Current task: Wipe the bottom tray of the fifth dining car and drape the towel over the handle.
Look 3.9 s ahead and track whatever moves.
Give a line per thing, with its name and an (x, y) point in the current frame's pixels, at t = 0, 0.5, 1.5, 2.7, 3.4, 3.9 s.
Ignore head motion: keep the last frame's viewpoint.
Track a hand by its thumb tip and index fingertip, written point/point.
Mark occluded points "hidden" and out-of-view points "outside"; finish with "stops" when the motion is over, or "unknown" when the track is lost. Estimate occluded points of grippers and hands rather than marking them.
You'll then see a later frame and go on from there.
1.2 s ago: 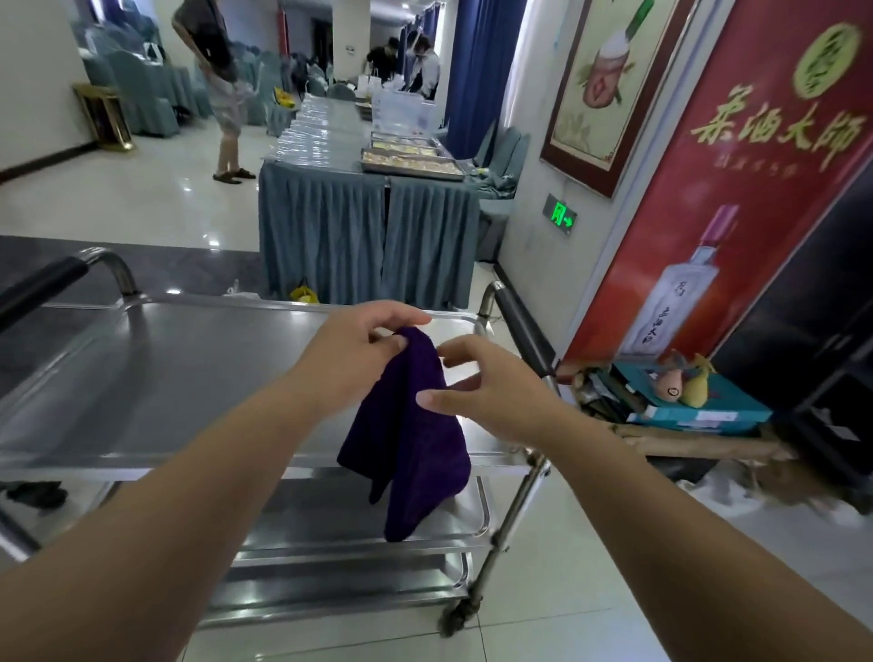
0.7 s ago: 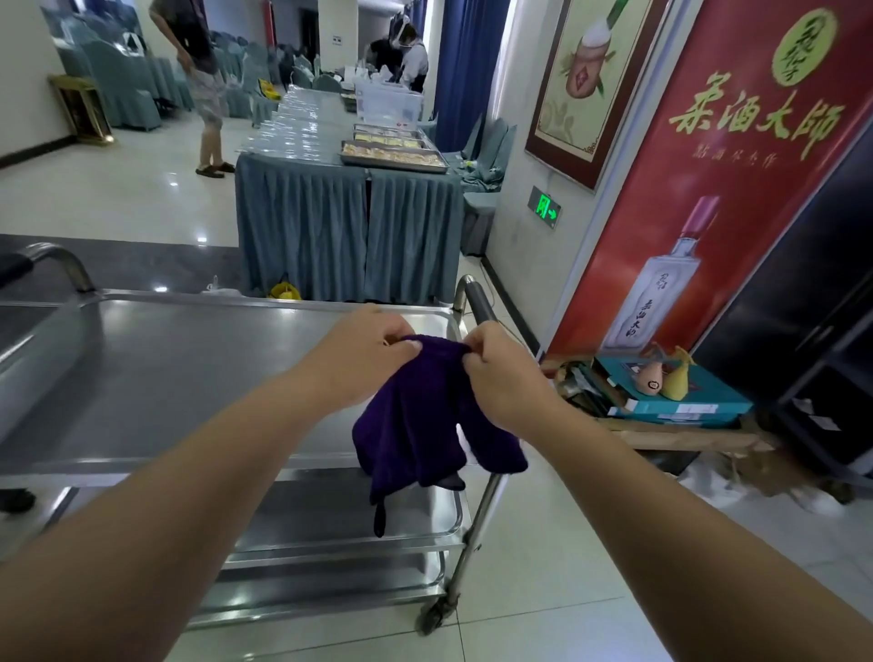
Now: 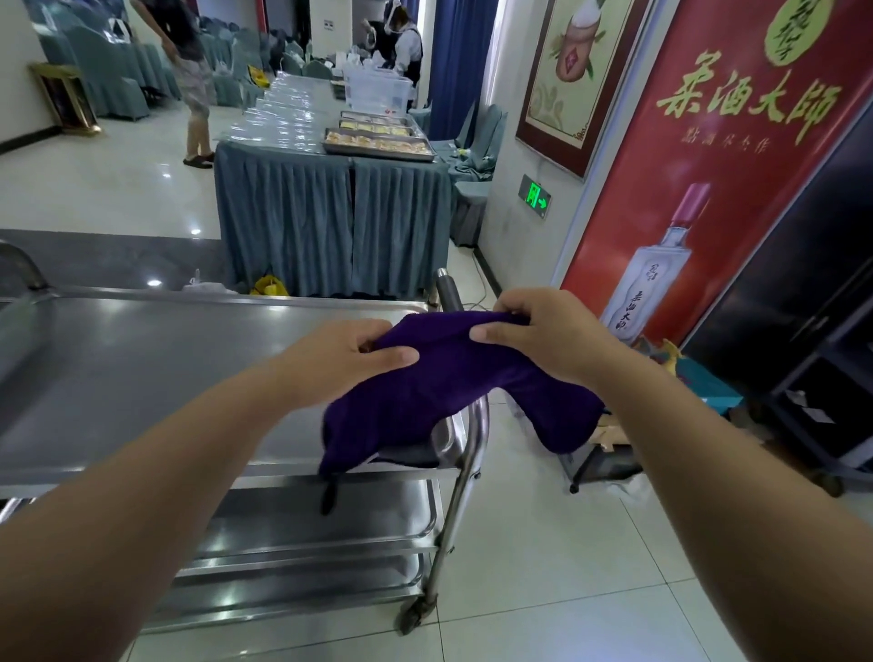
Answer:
purple towel: (443, 375) (457, 386) (406, 309) (419, 283) (455, 300) (449, 325)
left hand: (419, 350)/(420, 346) (430, 369)/(420, 339) (389, 251)/(402, 256) (338, 254)/(333, 225) (362, 261)/(364, 262) (376, 302)/(383, 287)
right hand: (464, 326)/(486, 334) (511, 332)/(524, 325) (433, 262)/(437, 280) (495, 232)/(511, 230) (549, 263)/(553, 261) (522, 297)/(526, 279)

